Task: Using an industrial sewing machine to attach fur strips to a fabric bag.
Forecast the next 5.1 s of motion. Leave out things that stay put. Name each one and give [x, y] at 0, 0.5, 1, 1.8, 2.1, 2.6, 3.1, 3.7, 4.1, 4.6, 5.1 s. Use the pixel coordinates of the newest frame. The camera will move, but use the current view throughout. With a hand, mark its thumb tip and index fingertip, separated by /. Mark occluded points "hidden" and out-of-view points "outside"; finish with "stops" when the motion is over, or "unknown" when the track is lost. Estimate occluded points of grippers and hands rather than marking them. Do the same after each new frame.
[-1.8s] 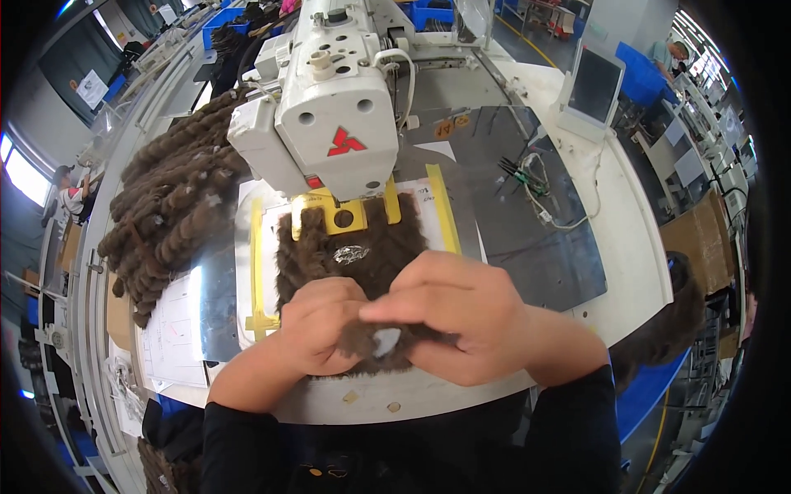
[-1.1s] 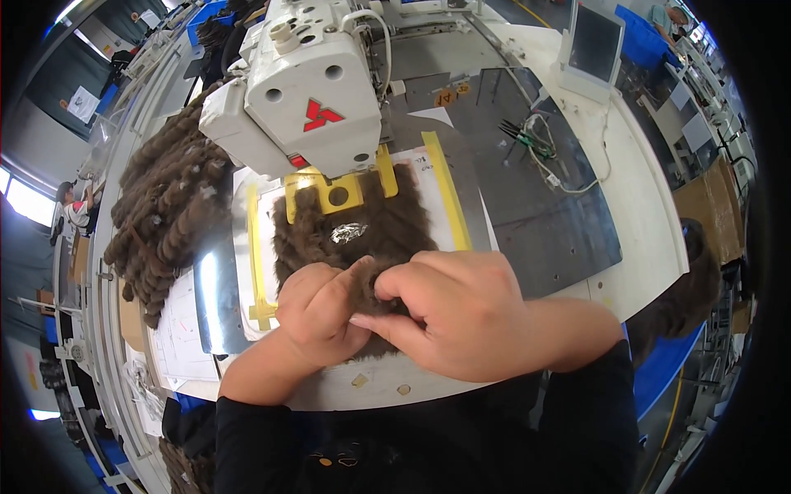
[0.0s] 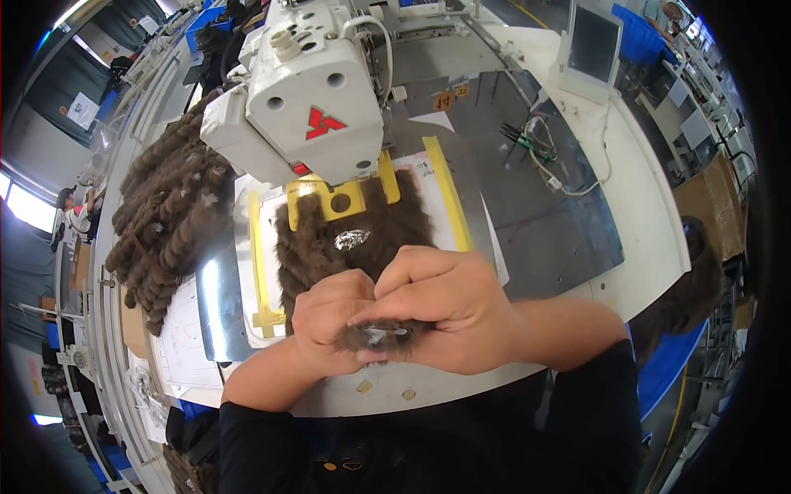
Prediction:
brown fur strip: [377, 335] [390, 321] [416, 236] [393, 257] [397, 259] [397, 260] [400, 261] [401, 250] [397, 256] [403, 258] [403, 257]
left hand: [405, 345]/[387, 311] [418, 334]/[404, 307] [419, 273]/[426, 235] [371, 235]/[379, 207] [372, 238]/[371, 226] [377, 232]/[373, 222] [368, 233]/[372, 224] [370, 229]/[370, 220] [373, 229]/[373, 215] stops
right hand: [368, 357]/[359, 324] [388, 336]/[379, 308] [415, 206]/[424, 208] [384, 183]/[377, 164] [389, 184]/[387, 168] [392, 178]/[389, 165] [395, 177]/[395, 166] [398, 177]/[401, 173] [413, 206]/[386, 196] [416, 203]/[393, 196] [414, 201]/[394, 196]

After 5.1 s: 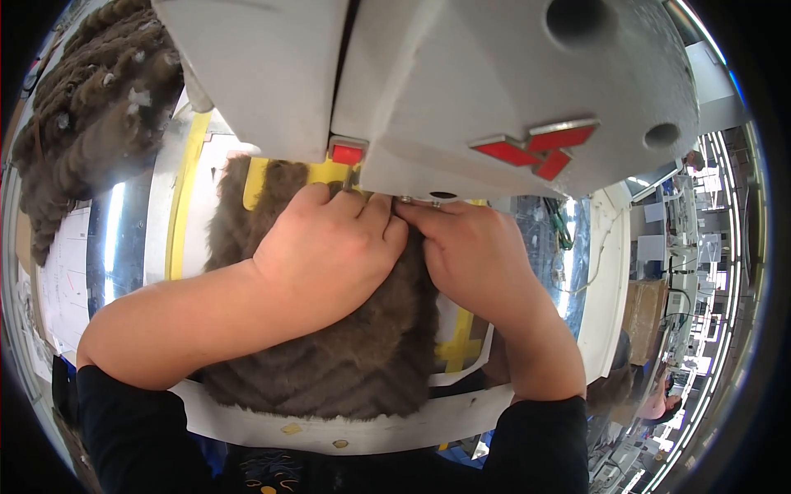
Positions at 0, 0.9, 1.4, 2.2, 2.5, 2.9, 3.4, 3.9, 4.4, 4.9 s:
brown fur strip: [391, 303] [401, 306] [414, 306] [425, 291] [424, 287] [413, 293] [376, 282] [362, 284] [368, 299] [386, 314]
left hand: [370, 247]/[370, 233] [371, 259]/[385, 231] [373, 284]/[405, 241] [378, 260]/[400, 220] [371, 257]/[398, 213] [358, 251]/[383, 211] [348, 238]/[362, 220] [341, 237]/[358, 219] [326, 264]/[347, 242] [342, 284]/[362, 260]
right hand: [431, 233]/[407, 212] [449, 224]/[418, 207] [454, 214]/[427, 197] [457, 183]/[447, 168] [462, 180]/[456, 167] [455, 178]/[452, 163] [444, 231]/[410, 207] [424, 232]/[394, 216] [424, 237]/[392, 218] [432, 235]/[407, 220]

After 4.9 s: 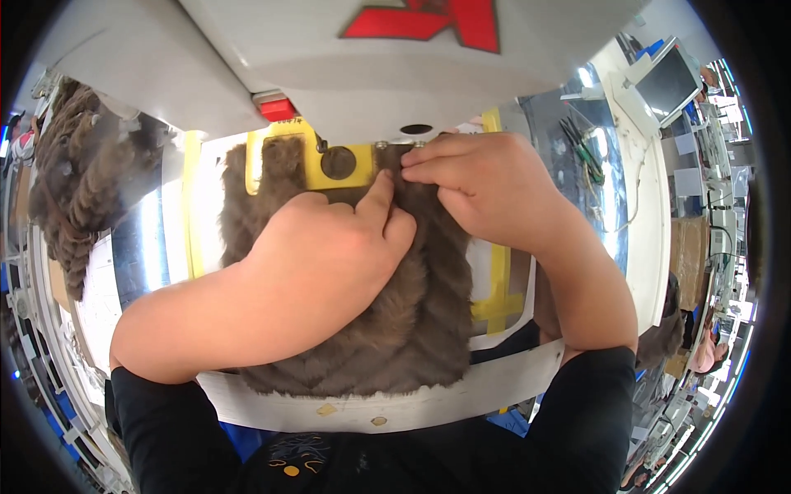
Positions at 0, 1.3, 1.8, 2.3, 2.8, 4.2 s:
brown fur strip: [403, 278] [437, 278] [430, 317] [446, 347] [648, 397] hidden
brown fur bag with silver emblem: [350, 266] [429, 269] [420, 293] [453, 325] [656, 391] hidden
left hand: [351, 253]/[368, 224] [387, 310]/[392, 274] [402, 334]/[374, 308] [396, 413]/[384, 349] [418, 336]/[404, 288] [62, 354]/[66, 356]
right hand: [441, 185]/[412, 174] [487, 285]/[480, 264] [499, 261]/[497, 216] [523, 289]/[521, 259] [686, 384]/[688, 371] [570, 268]/[569, 264]

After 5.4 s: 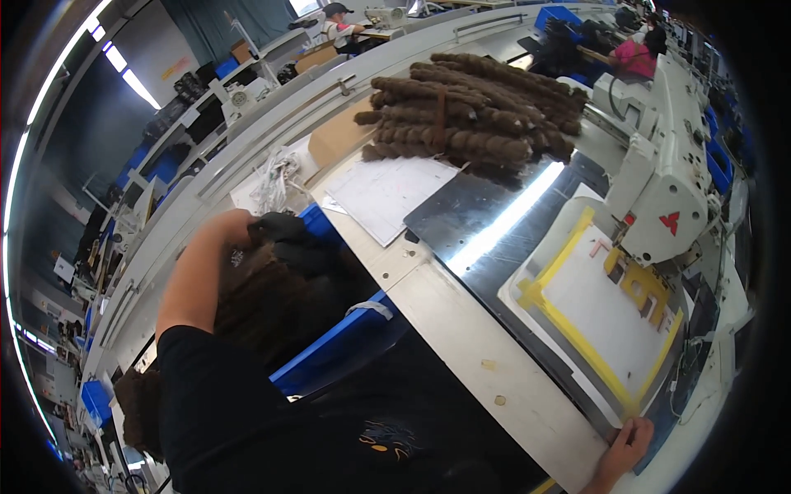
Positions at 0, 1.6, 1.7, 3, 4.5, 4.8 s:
brown fur bag with silver emblem and black flaps: [266, 296] [606, 328] [583, 358] [511, 396] [519, 425] [516, 419]
left hand: [248, 247]/[252, 239] [615, 286]/[647, 225] [631, 296]/[655, 226] [520, 340]/[538, 327] [520, 357]/[537, 361] [526, 348]/[548, 352]
right hand: [632, 425]/[631, 426] [644, 409]/[670, 371] [633, 420]/[656, 395] [552, 445]/[554, 431] [573, 436]/[600, 414] [565, 434]/[584, 412]

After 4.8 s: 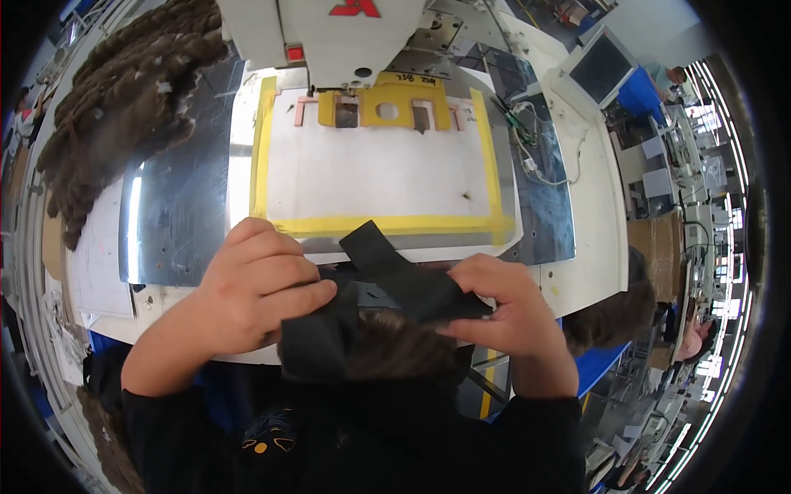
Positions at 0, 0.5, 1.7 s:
brown fur bag with silver emblem and black flaps: [383, 340] [367, 289] [380, 276]
left hand: [300, 303]/[323, 291] [322, 152]/[323, 158] [305, 93]/[304, 75]
right hand: [444, 329]/[443, 292] [415, 183]/[412, 168] [465, 140]/[475, 139]

